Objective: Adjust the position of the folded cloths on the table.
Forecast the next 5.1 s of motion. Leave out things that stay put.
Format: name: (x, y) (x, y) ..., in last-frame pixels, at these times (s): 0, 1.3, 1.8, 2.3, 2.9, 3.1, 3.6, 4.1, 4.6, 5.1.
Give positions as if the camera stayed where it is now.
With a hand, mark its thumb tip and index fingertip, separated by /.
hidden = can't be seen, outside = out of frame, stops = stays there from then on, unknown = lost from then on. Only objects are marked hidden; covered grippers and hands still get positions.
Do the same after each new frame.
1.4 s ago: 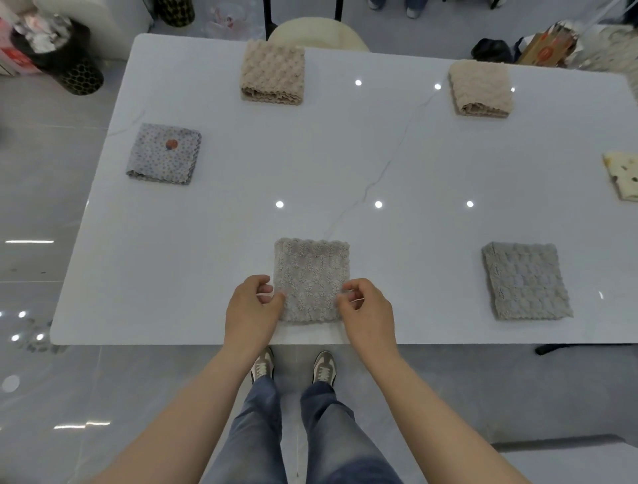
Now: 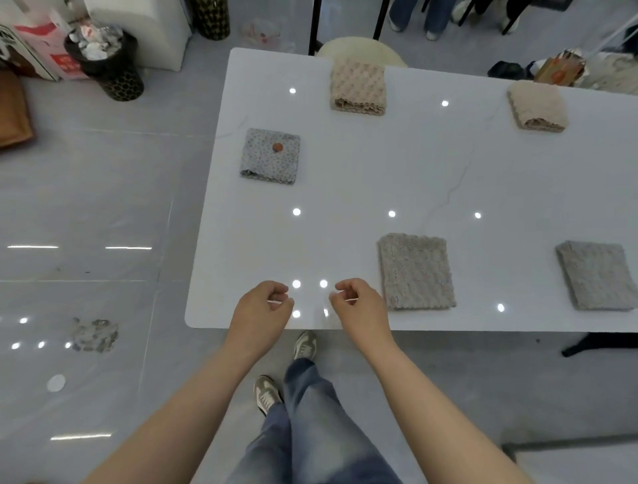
left hand: (287, 295)/(286, 285) (237, 206)/(245, 206) (252, 187)/(259, 186) (243, 131)/(252, 136) (244, 118)/(253, 122) (251, 115)/(261, 116) (258, 127)/(259, 127) (254, 133)/(253, 132) stops
right hand: (336, 290)/(336, 283) (270, 250)/(275, 250) (276, 236)/(284, 236) (246, 189)/(255, 192) (244, 174)/(254, 180) (247, 171)/(255, 178) (248, 163)/(250, 175) (247, 177)/(243, 179) stops

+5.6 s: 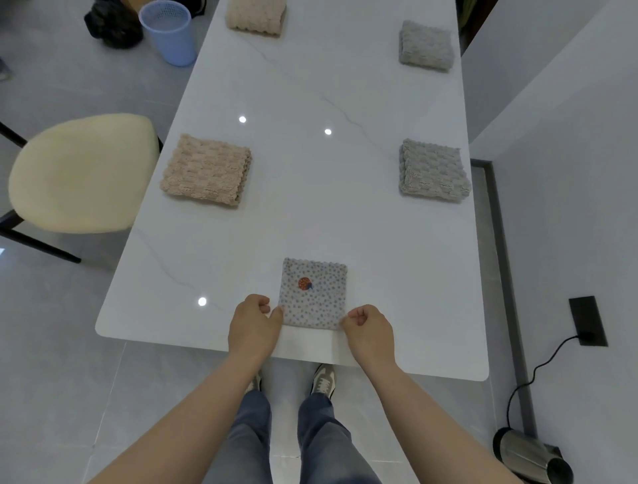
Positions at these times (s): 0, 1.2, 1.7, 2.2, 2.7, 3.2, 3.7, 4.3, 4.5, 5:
beige textured folded cloth: (206, 171) (206, 171) (206, 171) (206, 171) (206, 171) (206, 171) (206, 171) (206, 171) (206, 169) (210, 151)
left hand: (277, 304)/(267, 297) (166, 299)/(175, 292) (173, 241)/(180, 238) (173, 197)/(181, 197) (148, 174)/(155, 176) (172, 153)/(181, 156) (221, 128)/(229, 135) (223, 138)/(233, 141) (219, 145)/(222, 142) (222, 133)/(218, 125)
right hand: (348, 316)/(348, 315) (233, 321)/(234, 318) (231, 269)/(233, 271) (218, 245)/(219, 248) (171, 233)/(176, 237) (190, 211)/(194, 214) (215, 199)/(221, 205) (207, 188)/(218, 209) (205, 187)/(213, 203) (206, 171)/(203, 170)

